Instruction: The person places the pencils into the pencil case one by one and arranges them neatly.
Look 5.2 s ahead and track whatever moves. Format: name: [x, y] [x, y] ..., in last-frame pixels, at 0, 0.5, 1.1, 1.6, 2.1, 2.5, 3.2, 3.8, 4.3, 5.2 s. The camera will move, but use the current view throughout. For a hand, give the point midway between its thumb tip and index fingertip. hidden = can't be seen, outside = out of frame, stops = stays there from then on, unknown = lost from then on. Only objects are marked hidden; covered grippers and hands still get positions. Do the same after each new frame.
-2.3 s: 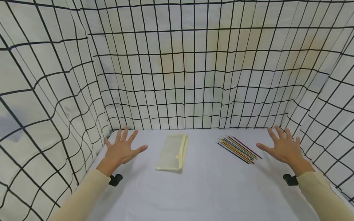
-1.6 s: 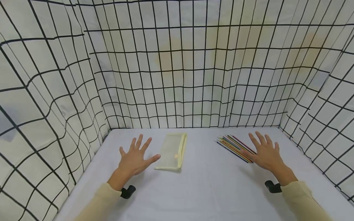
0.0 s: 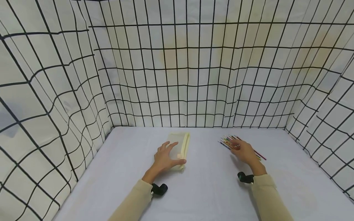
dark blue pencil: [231, 150] [231, 150] [234, 157] [232, 155] [228, 154] [227, 153] [218, 152] [211, 153] [204, 153] [188, 151]
right hand: [223, 146] [224, 150] [224, 153] [221, 150] [219, 148] [218, 148] [211, 146] [205, 147] [198, 147] [182, 146]

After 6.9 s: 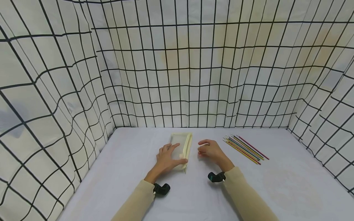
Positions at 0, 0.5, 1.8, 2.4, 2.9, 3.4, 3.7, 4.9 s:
yellow pencil: [241, 152] [241, 152] [241, 152] [238, 153] [238, 153] [238, 152] [236, 149] [226, 148]
right hand: [191, 146] [208, 146] [230, 147] [231, 150] [229, 151] [227, 145] [227, 144] [219, 141]

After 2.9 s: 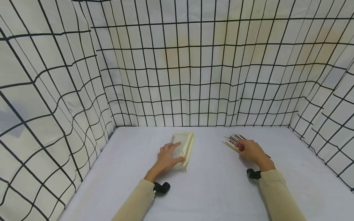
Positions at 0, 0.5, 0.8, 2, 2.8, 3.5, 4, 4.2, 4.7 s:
yellow pencil: [240, 152] [239, 151] [237, 148] [227, 147] [215, 149] [209, 150] [203, 150] [199, 151] [193, 150]
right hand: [230, 150] [228, 144] [228, 143] [220, 140] [209, 144] [202, 146] [197, 146] [194, 146] [187, 145]

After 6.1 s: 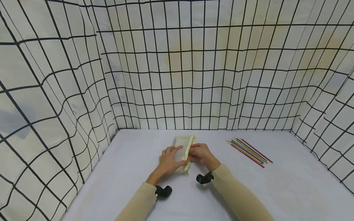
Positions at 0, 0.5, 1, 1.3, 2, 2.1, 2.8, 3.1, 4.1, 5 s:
right hand: [182, 148] [184, 149] [196, 145] [207, 143] [225, 144] [227, 144] [233, 149] [234, 150] [234, 154] [229, 145]

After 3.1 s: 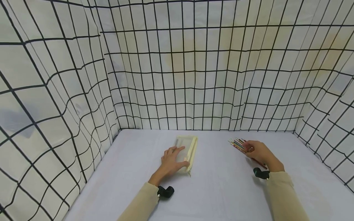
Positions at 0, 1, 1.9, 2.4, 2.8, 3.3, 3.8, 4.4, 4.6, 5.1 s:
red pencil: [248, 156] [246, 157] [244, 152] [238, 149] [233, 149] [226, 149] [219, 151] [210, 155] [207, 157] [200, 157]
right hand: [236, 150] [236, 155] [231, 146] [227, 141] [224, 140] [219, 140] [212, 143] [203, 148] [200, 150] [194, 150]

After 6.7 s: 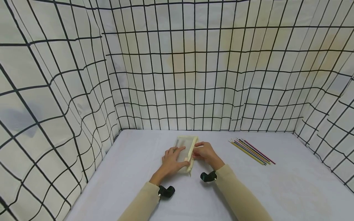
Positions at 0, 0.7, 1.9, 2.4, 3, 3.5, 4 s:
right hand: [186, 148] [202, 146] [225, 140] [236, 139] [240, 144] [239, 149] [239, 151]

